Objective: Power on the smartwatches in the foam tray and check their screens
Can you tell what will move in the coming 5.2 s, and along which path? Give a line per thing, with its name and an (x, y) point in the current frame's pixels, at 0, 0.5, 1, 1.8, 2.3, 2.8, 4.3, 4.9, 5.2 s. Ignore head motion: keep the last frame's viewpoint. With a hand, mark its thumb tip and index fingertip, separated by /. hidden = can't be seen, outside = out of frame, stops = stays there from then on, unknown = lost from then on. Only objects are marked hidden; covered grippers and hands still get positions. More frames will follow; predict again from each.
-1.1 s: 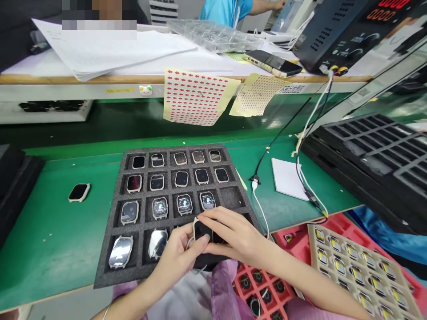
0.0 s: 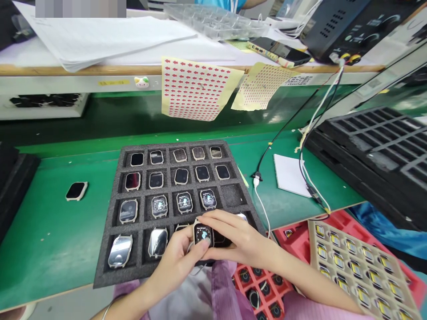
silver square smartwatch: (204, 235) (204, 235) (205, 234) (231, 194) stops
silver square smartwatch: (242, 217) (242, 217) (242, 217) hidden hidden (238, 232) (202, 240) (206, 240) (209, 242)
left hand: (208, 238)/(212, 241) (209, 237)/(212, 239) (212, 238)/(215, 236) (222, 244)/(219, 228) unknown

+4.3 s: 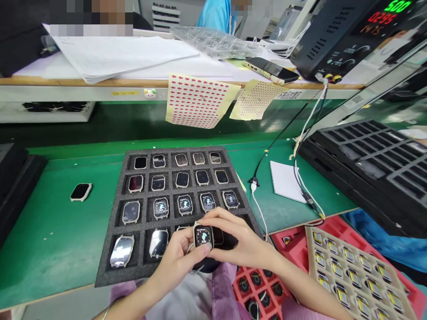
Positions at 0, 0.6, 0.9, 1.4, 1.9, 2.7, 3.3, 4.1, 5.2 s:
black charging dock with white cable: hidden hidden hidden (187, 232) (179, 231) hidden hidden hidden (151, 221)
silver square smartwatch: (204, 236) (207, 237) (209, 238) (248, 228) (241, 223) (230, 214) stops
silver square smartwatch: (215, 233) (215, 233) (215, 233) (215, 233) (214, 233) (188, 235) (184, 236) (186, 221) (217, 217)
left hand: (211, 243)/(214, 244) (213, 243)/(217, 240) (215, 244)/(218, 233) (198, 245)/(199, 230) (189, 240)/(191, 232) (197, 249)/(200, 231) (191, 240)/(198, 236) (191, 223)/(197, 216) (166, 235)/(166, 224)
right hand: (208, 249)/(198, 224) (208, 255)/(200, 222) (209, 253)/(201, 225) (245, 239)/(238, 216) (217, 246)/(216, 229) (198, 240)/(185, 225) (189, 247)/(183, 221) (187, 237)/(184, 209) (222, 225)/(213, 207)

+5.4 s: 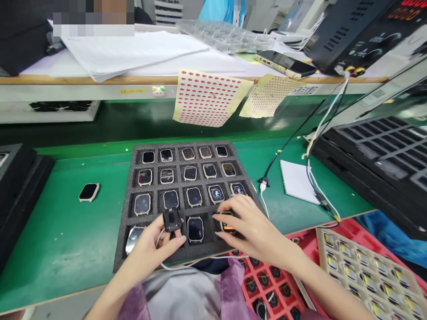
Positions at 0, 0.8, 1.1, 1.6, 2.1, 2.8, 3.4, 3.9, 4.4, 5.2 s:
black charging dock with white cable: (172, 220) (169, 238) hidden hidden hidden hidden (152, 213) (127, 206) (129, 217) hidden
silver square smartwatch: (228, 222) (225, 216) stops
silver square smartwatch: (195, 229) (167, 221) (167, 219) (164, 224) (164, 223) (167, 224) (196, 223) hidden hidden hidden
silver square smartwatch: (169, 237) (169, 237) (169, 237) (169, 237) (169, 237) (169, 237) (169, 237) (156, 225) (140, 211) (140, 228)
left hand: (182, 235)/(181, 226) (176, 241)/(180, 225) (175, 223)/(179, 220) (171, 227)/(176, 229) (173, 225)/(176, 227) (174, 226)/(177, 229) (151, 214)/(163, 211) (127, 212)/(142, 210) (139, 242)/(147, 216) (153, 231)/(158, 225)
right hand: (218, 232)/(211, 218) (174, 225)/(165, 213) (173, 226)/(161, 210) (169, 236)/(155, 210) (169, 236)/(156, 210) (169, 235)/(159, 212) (201, 229)/(191, 216) unknown

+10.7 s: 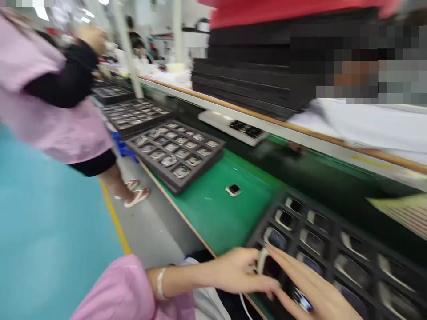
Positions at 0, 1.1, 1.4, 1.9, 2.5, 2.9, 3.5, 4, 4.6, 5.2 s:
black charging dock with white cable: hidden hidden hidden (248, 268) outside outside stops
silver square smartwatch: hidden (293, 316) (293, 316) (293, 316) (293, 316) (290, 311) outside outside outside outside
silver square smartwatch: (268, 266) (278, 273) (282, 276) (292, 293) (275, 285) (278, 286) (315, 297) (304, 295) (297, 297) (297, 301)
left hand: (294, 292)/(285, 286) (292, 284)/(284, 284) (290, 290)/(283, 285) (294, 305)/(276, 264) (283, 285)/(274, 264) (286, 286)/(276, 274) (324, 286)/(322, 289) (321, 313)/(319, 294) (311, 314)/(313, 290) (308, 318)/(315, 299)

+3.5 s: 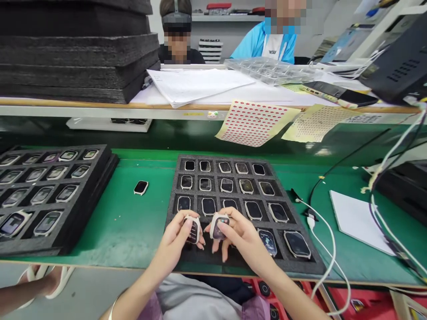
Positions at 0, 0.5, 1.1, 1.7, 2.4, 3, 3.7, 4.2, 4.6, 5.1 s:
silver square smartwatch: (220, 226) (215, 226) (218, 229) (216, 234) (217, 240) (218, 239) (218, 239) (217, 234) (218, 239) (218, 239)
silver square smartwatch: (192, 229) (193, 230) (191, 235) (192, 238) (190, 240) (190, 239) (189, 239) (193, 234) (191, 235) (188, 237)
left hand: (192, 218)/(197, 217) (204, 232)/(201, 219) (201, 237)/(199, 219) (200, 242)/(201, 224) (198, 245)/(200, 226) (198, 243)/(199, 226) (198, 242)/(198, 225) (190, 234)/(196, 212) (191, 236)/(196, 217) (190, 239)/(193, 220)
right hand: (220, 220)/(217, 217) (224, 223)/(214, 212) (225, 226)/(214, 211) (222, 233)/(213, 216) (222, 239)/(212, 224) (223, 237)/(213, 223) (223, 238)/(211, 224) (222, 234)/(212, 215) (220, 236)/(212, 214) (214, 252)/(212, 214)

